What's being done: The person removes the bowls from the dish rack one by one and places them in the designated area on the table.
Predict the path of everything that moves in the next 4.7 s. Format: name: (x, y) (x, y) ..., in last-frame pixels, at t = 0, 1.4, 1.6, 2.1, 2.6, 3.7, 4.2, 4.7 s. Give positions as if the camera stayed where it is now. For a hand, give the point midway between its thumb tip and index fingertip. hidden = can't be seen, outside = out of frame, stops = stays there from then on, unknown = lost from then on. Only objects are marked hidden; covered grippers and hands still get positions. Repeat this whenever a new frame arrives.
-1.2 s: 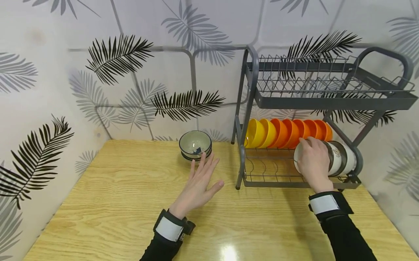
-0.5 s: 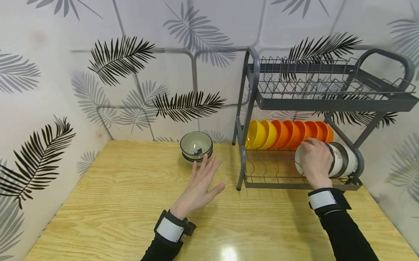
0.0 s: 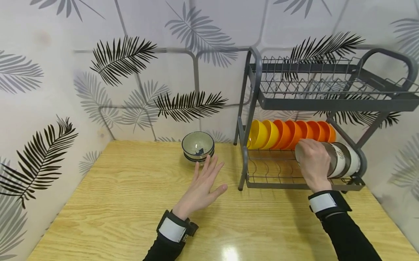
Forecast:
white bowl with brown rim: (309, 156) (277, 167) (265, 173) (247, 186) (244, 188) (243, 183) (229, 175) (196, 161)
left hand: (225, 170) (230, 169) (235, 174) (244, 191) (242, 203) (241, 200) (230, 191) (204, 177)
right hand: (295, 143) (286, 151) (272, 155) (251, 165) (248, 167) (249, 163) (249, 158) (251, 159)

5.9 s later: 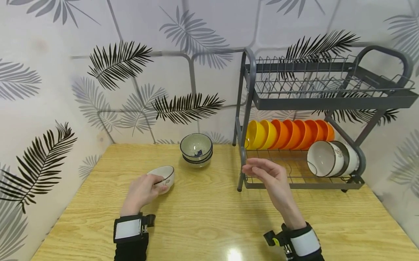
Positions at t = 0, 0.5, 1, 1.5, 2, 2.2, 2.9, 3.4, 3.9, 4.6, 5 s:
white bowl with brown rim: (159, 180) (159, 174) (160, 161) (160, 157) stops
left hand: (170, 184) (175, 181) (174, 171) (174, 166) (174, 165) (175, 162) (186, 156) (198, 156) (202, 159) (206, 162) (206, 162)
right hand: (247, 162) (248, 162) (250, 162) (249, 162) (250, 161) (250, 161) (256, 160) (280, 152) (304, 145) (311, 144) (313, 144)

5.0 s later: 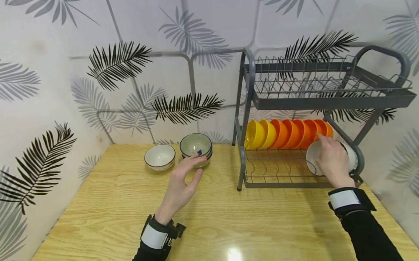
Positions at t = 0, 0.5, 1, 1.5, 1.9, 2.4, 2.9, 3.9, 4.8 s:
white bowl with brown rim: (324, 158) (324, 158) (324, 157) (321, 155) (322, 155) (310, 162) (290, 170) (249, 182) (241, 188)
left hand: (206, 162) (206, 163) (206, 163) (205, 162) (205, 163) (206, 163) (206, 163) (219, 170) (240, 201)
right hand: (312, 144) (314, 145) (313, 144) (305, 143) (309, 141) (314, 145) (297, 153) (253, 161) (242, 167)

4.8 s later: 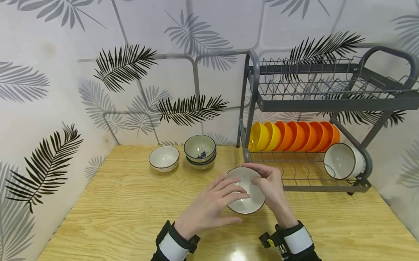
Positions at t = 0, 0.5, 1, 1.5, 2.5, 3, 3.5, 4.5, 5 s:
white bowl with brown rim: (245, 190) (243, 192) (241, 193) (242, 189) (237, 186) (232, 185) (209, 171) (165, 155) (163, 151)
left hand: (244, 203) (242, 207) (240, 209) (243, 207) (238, 201) (234, 197) (213, 183) (176, 164) (174, 157)
right hand: (246, 169) (244, 171) (243, 171) (246, 169) (238, 168) (237, 165) (239, 161) (240, 164) (240, 165)

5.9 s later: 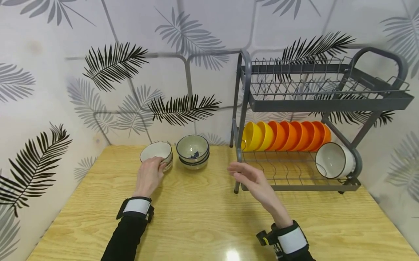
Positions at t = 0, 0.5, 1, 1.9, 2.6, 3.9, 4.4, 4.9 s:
left hand: (170, 161) (177, 159) (205, 171) (210, 174) (209, 173) (208, 173) stops
right hand: (231, 167) (231, 166) (232, 166) (249, 161) (314, 148) (327, 146) (324, 145) (323, 144)

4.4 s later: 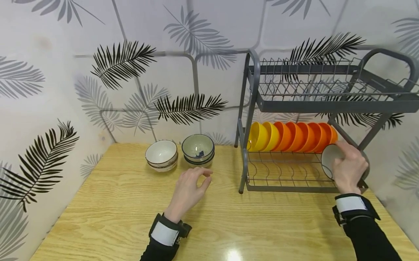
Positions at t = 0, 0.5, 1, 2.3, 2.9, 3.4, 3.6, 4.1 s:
white bowl with dark rim: (340, 161) (340, 160) (341, 157) (276, 168) (254, 174) (247, 180) (246, 182) (242, 186)
left hand: (213, 172) (211, 172) (213, 172) (215, 171) (222, 171) (238, 191) (241, 194) (239, 201)
right hand: (331, 147) (330, 146) (337, 142) (283, 152) (262, 156) (251, 160) (248, 161) (242, 164)

